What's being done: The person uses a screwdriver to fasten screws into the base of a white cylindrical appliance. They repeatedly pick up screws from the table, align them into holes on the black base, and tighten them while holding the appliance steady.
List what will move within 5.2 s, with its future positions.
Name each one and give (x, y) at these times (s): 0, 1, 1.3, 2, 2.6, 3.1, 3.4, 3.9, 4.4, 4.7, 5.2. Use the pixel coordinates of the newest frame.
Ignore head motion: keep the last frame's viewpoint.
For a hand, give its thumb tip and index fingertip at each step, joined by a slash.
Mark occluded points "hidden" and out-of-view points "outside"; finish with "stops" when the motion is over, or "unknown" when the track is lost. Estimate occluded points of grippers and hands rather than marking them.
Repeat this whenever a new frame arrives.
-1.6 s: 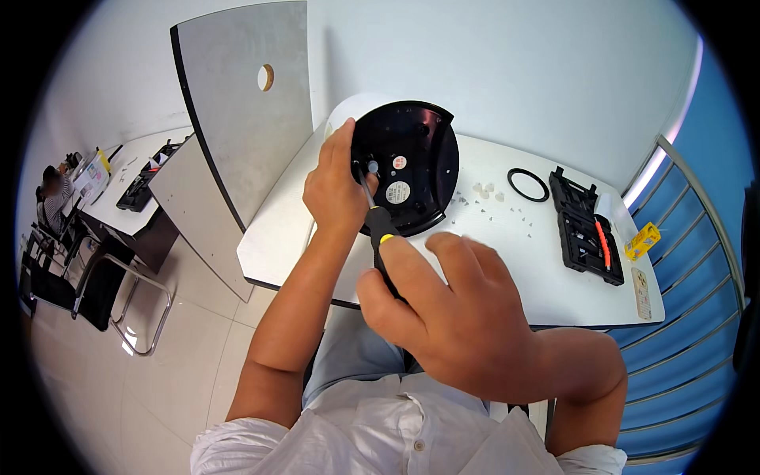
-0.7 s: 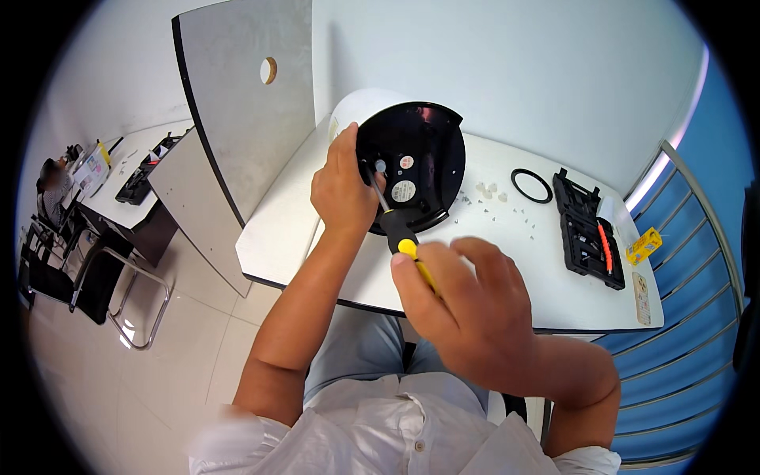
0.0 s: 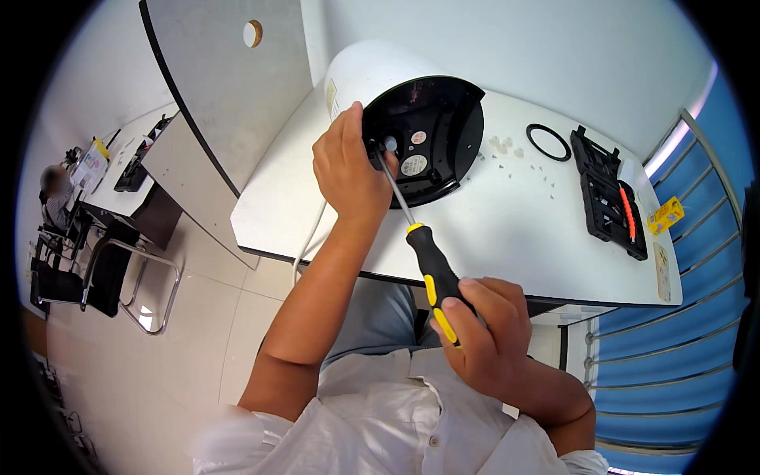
black and yellow screwdriver: (419, 235) (448, 235) (463, 238) (489, 227) (491, 241) (496, 238) (496, 241) (505, 228) (500, 234) (495, 236) (526, 233)
small silver screw: hidden (381, 148) (381, 147) (400, 150) (418, 158) (423, 157) (425, 156) (426, 158) (423, 161) (419, 163) (414, 167)
left hand: (377, 154)/(359, 104) (399, 48)/(410, 32) (426, 55)/(428, 56) (432, 52)/(425, 51) (429, 54)/(423, 51) (430, 56)/(427, 55) (430, 55)/(427, 54) (429, 56)/(425, 54) (427, 57)/(423, 54) (425, 56)/(423, 53) (417, 58)/(418, 52)
right hand: (441, 311)/(444, 303) (473, 303)/(493, 278) (480, 302)/(512, 272) (539, 276)/(546, 259) (540, 274)/(532, 262) (537, 270)/(538, 263) (515, 292)/(544, 266) (537, 265)/(548, 245) (520, 276)/(531, 250) (520, 268)/(518, 261) (537, 276)/(544, 256)

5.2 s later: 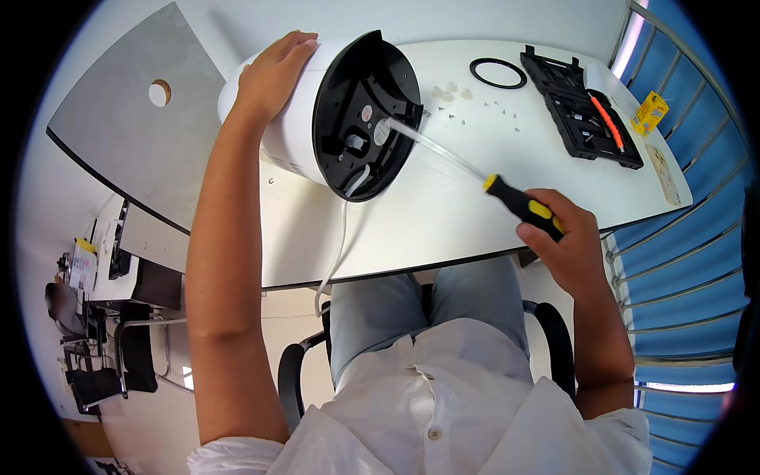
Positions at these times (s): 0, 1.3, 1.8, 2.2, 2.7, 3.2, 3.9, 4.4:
white cylindrical appliance with black base: (335, 113) (337, 117) (323, 111) (301, 120) stops
black and yellow screwdriver: (492, 183) (479, 179) (541, 155) (544, 157) (542, 157) (540, 160) (548, 170) (524, 225)
small silver screw: hidden hidden hidden hidden hidden hidden (450, 112) (417, 153)
left hand: (305, 45)/(311, 37) (289, 43)/(294, 32) (421, 135)/(441, 113) (359, 137)/(375, 124) (390, 113)/(391, 111) (403, 122)/(408, 120) (448, 106)/(447, 110) (402, 147)/(417, 150)
right hand: (518, 228)/(522, 202) (505, 215)/(512, 185) (559, 186)/(564, 173) (562, 191)/(566, 176) (559, 193)/(564, 177) (557, 195)/(564, 178) (565, 207)/(571, 185) (543, 257)/(552, 224)

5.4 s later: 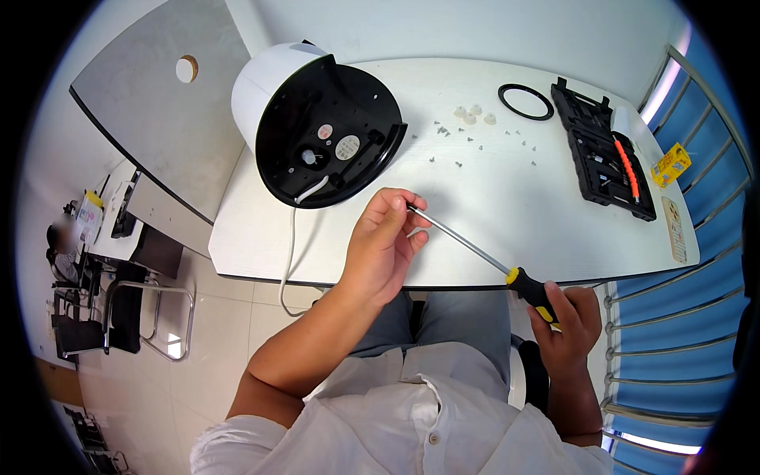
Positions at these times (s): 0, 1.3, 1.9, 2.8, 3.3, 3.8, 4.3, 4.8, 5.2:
white cylindrical appliance with black base: (316, 127) (319, 129) (321, 128) (326, 125) (330, 123) stops
black and yellow screwdriver: (514, 277) (413, 195) (413, 190) (413, 176) (410, 175) (417, 170) (417, 171) (416, 165) (414, 172)
small silver screw: (407, 204) (315, 137) (315, 134) (320, 129) (323, 128) (336, 122) (343, 122) (340, 122) (336, 121)
left hand: (396, 197)/(408, 201) (298, 46)/(313, 46) (306, 45)/(314, 43) (323, 40)/(327, 44) (322, 40)/(324, 43) (317, 42)/(328, 42) (322, 39)/(331, 41) (327, 36)/(326, 39) (329, 35)/(329, 40)
right hand: (531, 308)/(548, 284) (453, 242)/(460, 204) (452, 238)/(460, 200) (465, 231)/(478, 193) (470, 244)/(479, 202) (464, 236)/(486, 190) (467, 236)/(484, 194) (469, 235)/(493, 184) (471, 241)/(496, 200)

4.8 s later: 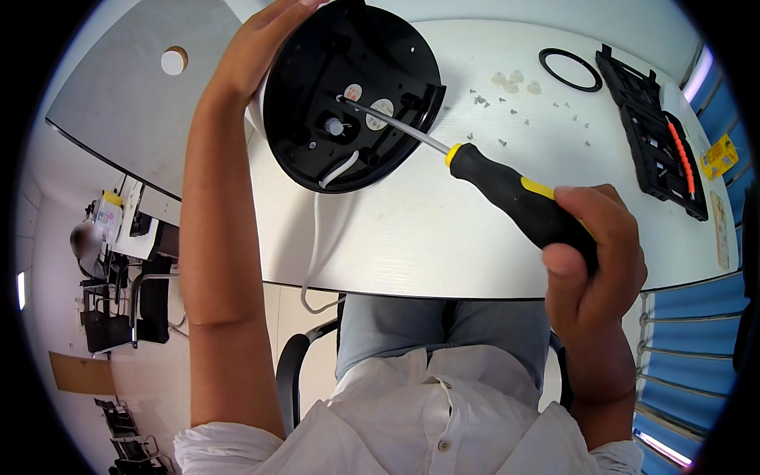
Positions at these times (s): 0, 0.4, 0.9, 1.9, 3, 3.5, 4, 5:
black and yellow screwdriver: (456, 156) (453, 165) (460, 155) (464, 167) (472, 160) (460, 173) (469, 156) (609, 110)
left hand: outside outside outside/(330, 1) outside/(328, 3) (321, 4)/(329, 5) (317, 8)/(324, 8) (316, 6)/(326, 6) (283, 13)/outside
right hand: (527, 259)/(566, 190) (528, 263)/(571, 216) (521, 256)/(573, 213) (525, 261)/(571, 214) (531, 248)/(572, 201) (517, 266)/(562, 216) (535, 238)/(566, 198) (677, 185)/(666, 153)

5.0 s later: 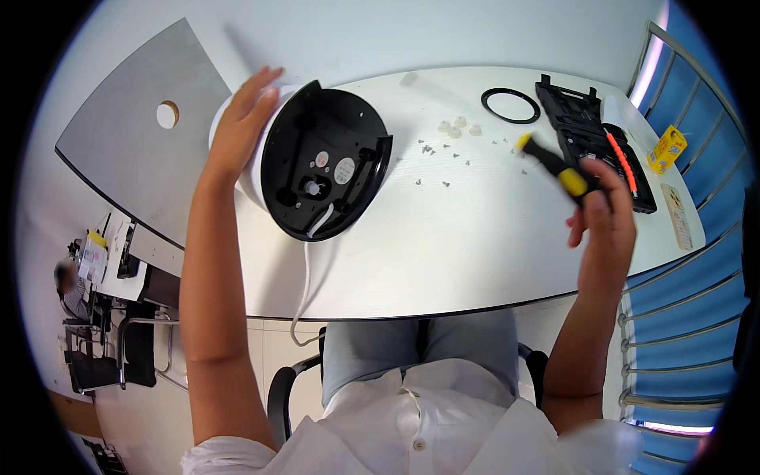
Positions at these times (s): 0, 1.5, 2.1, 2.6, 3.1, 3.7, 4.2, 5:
black and yellow screwdriver: (525, 144) (594, 132) (550, 243) (493, 309) (493, 311) (494, 315) (485, 309) (418, 264)
small silver screw: hidden hidden hidden (379, 276) (380, 276) (381, 285) (370, 274) (321, 211)
left hand: (269, 88)/(276, 71) (418, 146)/(419, 147) (414, 207)/(414, 209) (364, 280)/(373, 273) (358, 280)/(372, 274) (361, 285)/(373, 279) (341, 280)/(354, 267) (285, 81)/(291, 80)
right hand: (592, 190)/(583, 167) (583, 178)/(583, 168) (559, 271)/(566, 247) (511, 334)/(521, 306) (510, 336)/(520, 307) (514, 337)/(524, 309) (512, 335)/(519, 303) (453, 299)/(453, 269)

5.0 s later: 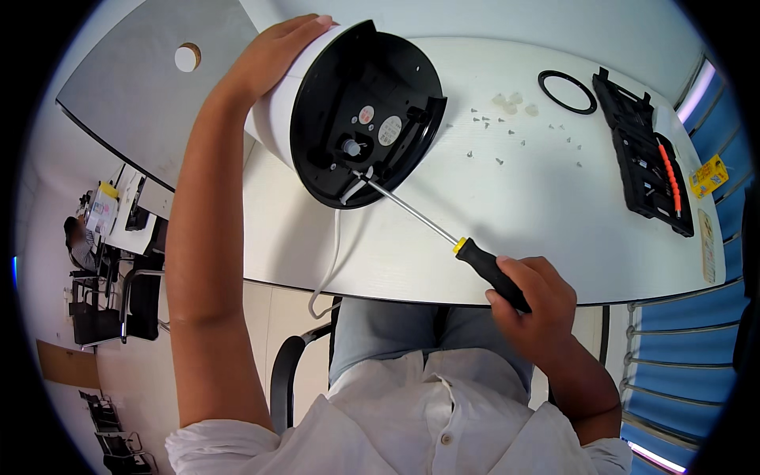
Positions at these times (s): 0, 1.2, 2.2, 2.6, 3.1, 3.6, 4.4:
black and yellow screwdriver: (462, 247) (460, 229) (472, 222) (471, 225) (472, 225) (466, 232) (473, 224)
left hand: (324, 21)/(330, 24) (355, 7)/(348, 26) (361, 7)/(353, 25) (351, 10)/(346, 29) (346, 11)/(342, 25) (350, 13)/(343, 21) (349, 10)/(347, 30)
right hand: (493, 292)/(501, 260) (505, 286)/(515, 244) (522, 285)/(563, 259) (525, 283)/(560, 256) (517, 283)/(550, 250) (507, 294)/(545, 255) (517, 293)/(552, 255)

